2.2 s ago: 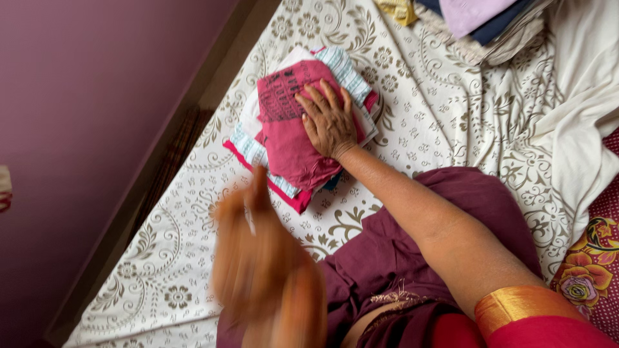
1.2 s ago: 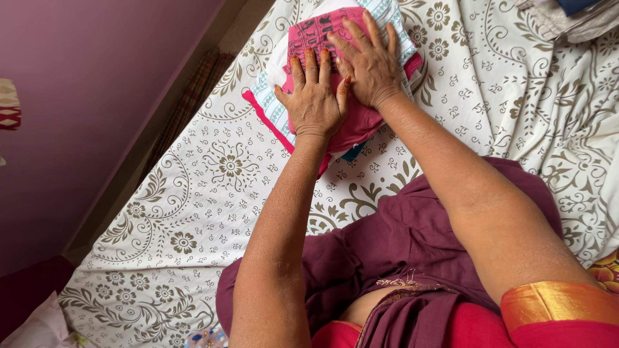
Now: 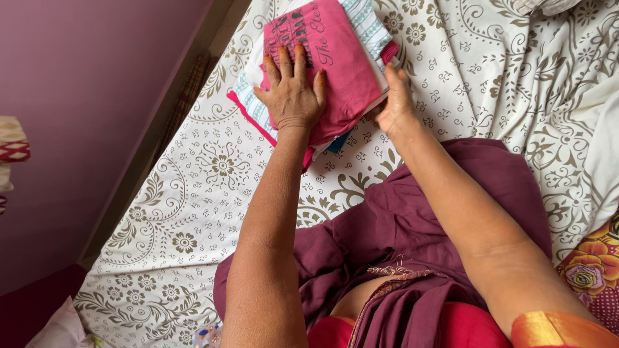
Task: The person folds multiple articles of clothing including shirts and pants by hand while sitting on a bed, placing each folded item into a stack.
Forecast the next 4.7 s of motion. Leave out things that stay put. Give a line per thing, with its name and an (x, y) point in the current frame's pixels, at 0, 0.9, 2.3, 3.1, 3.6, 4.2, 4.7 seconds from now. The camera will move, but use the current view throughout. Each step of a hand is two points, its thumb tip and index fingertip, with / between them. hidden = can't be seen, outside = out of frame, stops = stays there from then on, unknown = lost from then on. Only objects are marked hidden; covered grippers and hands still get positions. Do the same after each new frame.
right hand: (389, 62)/(391, 62) (365, 55)/(370, 48) (366, 57)/(372, 53) (366, 58)/(373, 55) (365, 59)/(373, 49) (365, 59)/(370, 52) (364, 59)/(368, 54)

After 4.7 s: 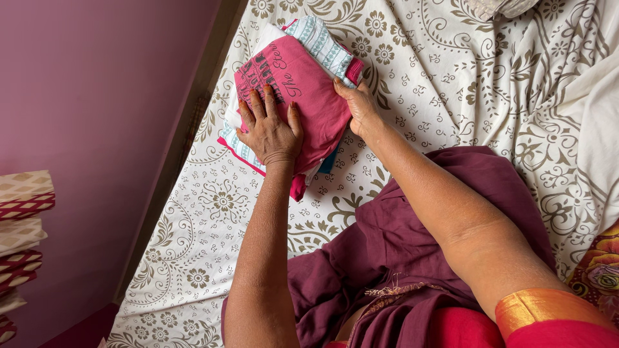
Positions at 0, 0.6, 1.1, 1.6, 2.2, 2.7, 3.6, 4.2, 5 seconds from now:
left hand: (294, 105)/(264, 86) (293, 105)/(264, 85) (293, 105)/(264, 85) (292, 104)/(263, 85) (293, 107)/(265, 86) (293, 108)/(264, 87) (281, 99)/(263, 80) (273, 83)/(252, 83) (241, 109)/(238, 128)
right hand: (334, 83)/(339, 77) (334, 82)/(342, 74) (334, 80)/(341, 78) (335, 83)/(338, 74) (298, 101)/(294, 67) (301, 103)/(293, 77) (298, 145)/(287, 100) (305, 168)/(281, 115) (304, 168)/(279, 114)

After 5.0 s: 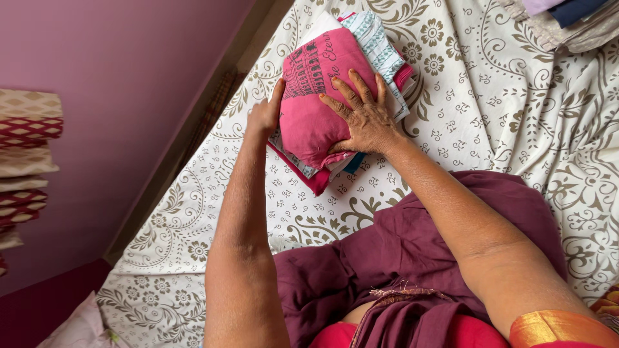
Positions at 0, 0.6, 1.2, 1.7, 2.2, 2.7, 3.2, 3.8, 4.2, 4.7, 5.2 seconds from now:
left hand: (283, 86)/(273, 105) (332, 119)/(308, 90) stops
right hand: (333, 156)/(322, 97) (330, 134)/(314, 100) (327, 139)/(317, 95) (328, 144)/(315, 96) (327, 142)/(315, 96) (325, 142)/(314, 96) (326, 142)/(314, 95) (324, 143)/(314, 96) (325, 143)/(313, 96) (328, 141)/(313, 96) (330, 136)/(314, 98)

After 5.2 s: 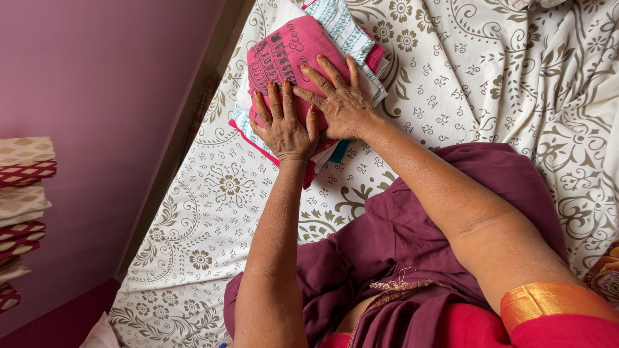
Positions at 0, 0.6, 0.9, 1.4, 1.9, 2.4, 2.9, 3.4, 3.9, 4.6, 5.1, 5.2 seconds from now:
lavender folded garment: hidden hidden hidden outside outside outside outside outside outside (299, 294) (345, 277) (328, 292)
left hand: (314, 109)/(284, 83) (312, 108)/(285, 82) (310, 111)/(285, 86) (310, 110)/(285, 85) (331, 121)/(291, 84) (328, 149)/(293, 77) (324, 138)/(297, 71) (328, 142)/(303, 76) (325, 143)/(306, 78) (286, 172)/(354, 136) (304, 209)/(326, 193) (309, 206)/(337, 190)
right hand: (318, 127)/(294, 91) (315, 130)/(297, 85) (322, 132)/(304, 75) (368, 32)/outside (319, 95)/(323, 53) (312, 94)/(316, 51) (327, 73)/(336, 33) outside outside (415, 129)/(391, 98) (366, 218)/(378, 147) (341, 289)/(354, 179)

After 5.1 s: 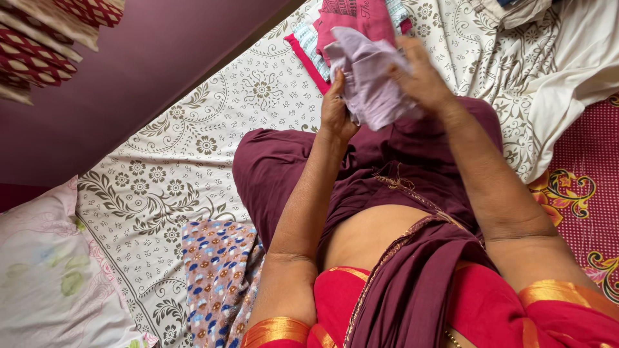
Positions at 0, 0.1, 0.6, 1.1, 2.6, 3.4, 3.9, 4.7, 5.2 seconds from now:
lavender folded garment: (372, 79) (364, 76) (373, 86) (388, 78) (338, 102) (338, 55) (325, 23) (328, 26) (329, 21)
left hand: (338, 71)/(356, 66) (344, 66)/(364, 65) (358, 79)/(372, 80) (353, 74)/(370, 73) (326, 97)/(331, 95) (314, 62)/(315, 54) (329, 27)/(321, 13) stops
right hand: (387, 63)/(400, 36) (367, 88)/(384, 45) (367, 102)/(386, 51) (418, 59)/(401, 65) (330, 130)/(327, 101) (365, 53)/(365, 38) (329, 18)/(325, 6) (337, 9)/(332, 4) (348, 5)/outside

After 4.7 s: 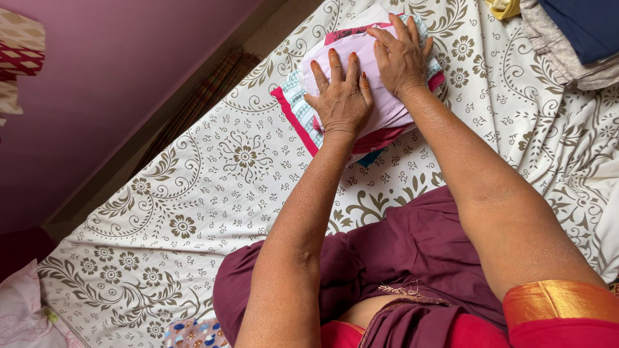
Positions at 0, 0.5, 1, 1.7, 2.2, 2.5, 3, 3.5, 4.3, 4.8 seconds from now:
left hand: (362, 79)/(352, 56) (359, 78)/(349, 55) (351, 81)/(342, 57) (357, 83)/(333, 59) (358, 83)/(334, 60) (351, 84)/(333, 59) (363, 89)/(331, 60) (392, 118)/(397, 85) (390, 136)/(402, 98) (388, 135)/(400, 101)
right hand: (377, 44)/(371, 32) (395, 44)/(406, 20) (358, 67)/(357, 50) (363, 72)/(364, 54) (360, 73)/(363, 53) (391, 50)/(387, 31) (398, 52)/(385, 33) (346, 57)/(350, 50) (322, 33)/(338, 42) (298, 60)/(317, 51)

